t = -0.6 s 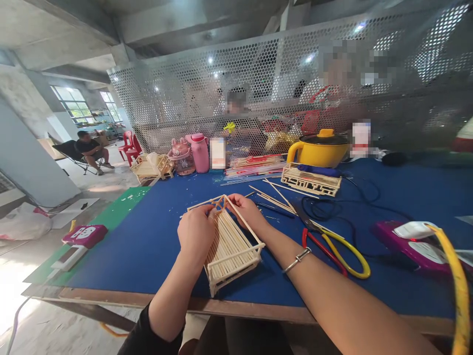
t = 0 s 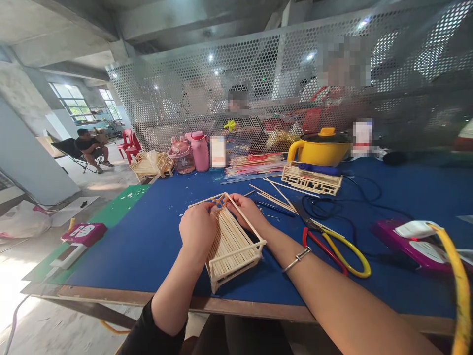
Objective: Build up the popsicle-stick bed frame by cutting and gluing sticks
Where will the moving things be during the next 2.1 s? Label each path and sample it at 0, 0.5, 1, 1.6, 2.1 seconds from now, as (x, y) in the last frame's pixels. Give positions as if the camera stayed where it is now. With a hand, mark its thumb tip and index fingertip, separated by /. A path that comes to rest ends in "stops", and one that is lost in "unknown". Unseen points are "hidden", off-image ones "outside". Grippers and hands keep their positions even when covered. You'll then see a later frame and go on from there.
left hand: (213, 207)/(215, 207) (215, 207)/(216, 207) (215, 208)/(216, 207) (214, 207)/(216, 207) (203, 208)/(203, 205)

